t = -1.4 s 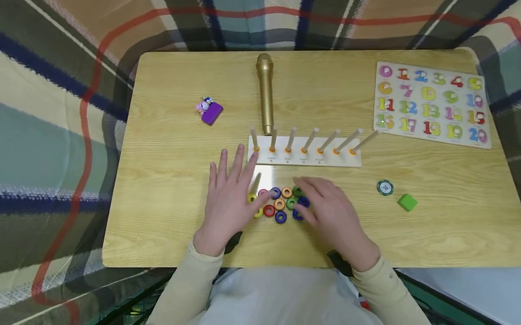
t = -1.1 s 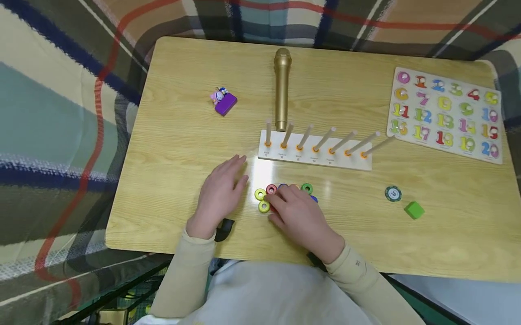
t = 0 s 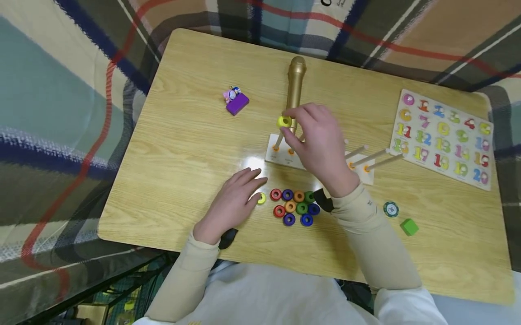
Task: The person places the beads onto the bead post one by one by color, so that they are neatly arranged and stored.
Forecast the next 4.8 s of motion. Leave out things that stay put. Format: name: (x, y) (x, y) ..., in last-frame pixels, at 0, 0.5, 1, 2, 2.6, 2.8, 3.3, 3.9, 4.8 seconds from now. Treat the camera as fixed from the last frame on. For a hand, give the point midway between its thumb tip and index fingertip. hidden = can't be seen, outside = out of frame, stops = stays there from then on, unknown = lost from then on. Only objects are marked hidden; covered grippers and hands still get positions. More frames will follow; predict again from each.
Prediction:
yellow ring bead: (284, 122) (286, 126) (279, 150) stops
yellow ring bead: (261, 199) (261, 199) (261, 199) (288, 182) (291, 123) (287, 125) (280, 146) stops
red ring bead: (276, 194) (276, 194) (276, 194) (276, 194) (276, 194) (276, 194) (276, 194) (276, 195) (311, 131)
left hand: (258, 186) (260, 190) (258, 198) (268, 181) (267, 150) stops
right hand: (280, 119) (279, 124) (293, 140) (284, 182) (286, 124) (281, 126) (289, 156) (272, 194) (306, 131)

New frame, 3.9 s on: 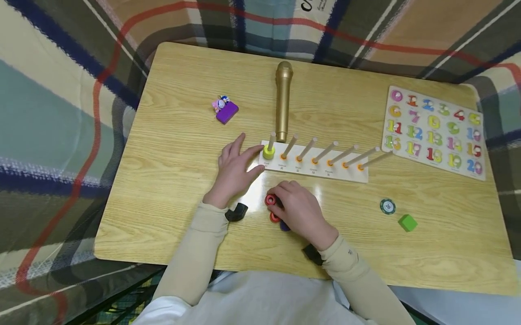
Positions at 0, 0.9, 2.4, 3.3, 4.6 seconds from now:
red ring bead: (270, 200) (298, 135) (285, 157) stops
red ring bead: (274, 217) (274, 217) (303, 163) (296, 137) (287, 152)
right hand: (265, 199) (293, 135) (298, 166) (294, 137) (290, 200)

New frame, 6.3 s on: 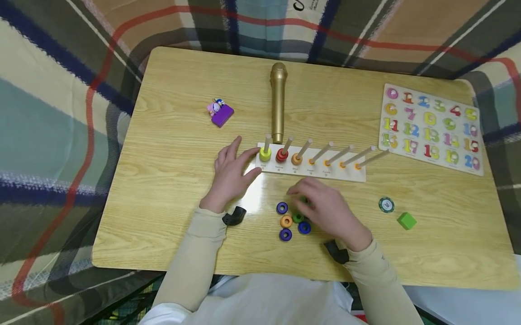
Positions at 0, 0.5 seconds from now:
right hand: (287, 195) (282, 220)

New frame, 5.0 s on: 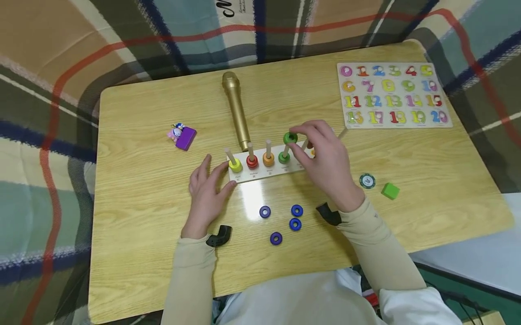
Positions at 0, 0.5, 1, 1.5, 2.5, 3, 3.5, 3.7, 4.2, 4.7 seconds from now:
green ring bead: (291, 138) (285, 157) stops
dark indigo ring bead: (265, 211) (265, 211) (267, 212) (317, 139) (300, 158) stops
dark indigo ring bead: (276, 238) (276, 238) (276, 238) (276, 238) (276, 238) (273, 238) (315, 139) (311, 138) (301, 155) (301, 155)
blue ring bead: (297, 210) (297, 210) (297, 210) (297, 210) (297, 210) (297, 210) (297, 210) (297, 210) (297, 210) (316, 189)
right hand: (286, 138) (288, 148) (261, 208) (312, 142) (303, 174) (265, 240) (308, 142) (304, 138) (297, 181) (308, 189)

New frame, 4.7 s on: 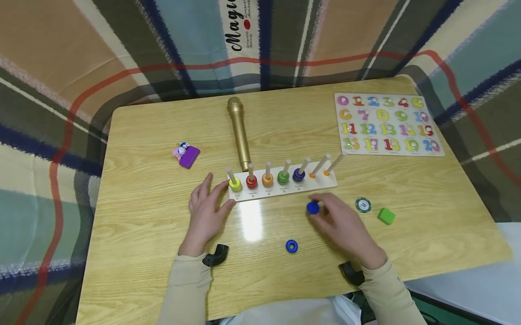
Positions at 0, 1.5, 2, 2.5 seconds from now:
blue ring bead: (313, 208) (313, 175) stops
blue ring bead: (291, 246) (291, 246) (313, 206) (330, 156)
right hand: (306, 207) (287, 237) (306, 207) (326, 157)

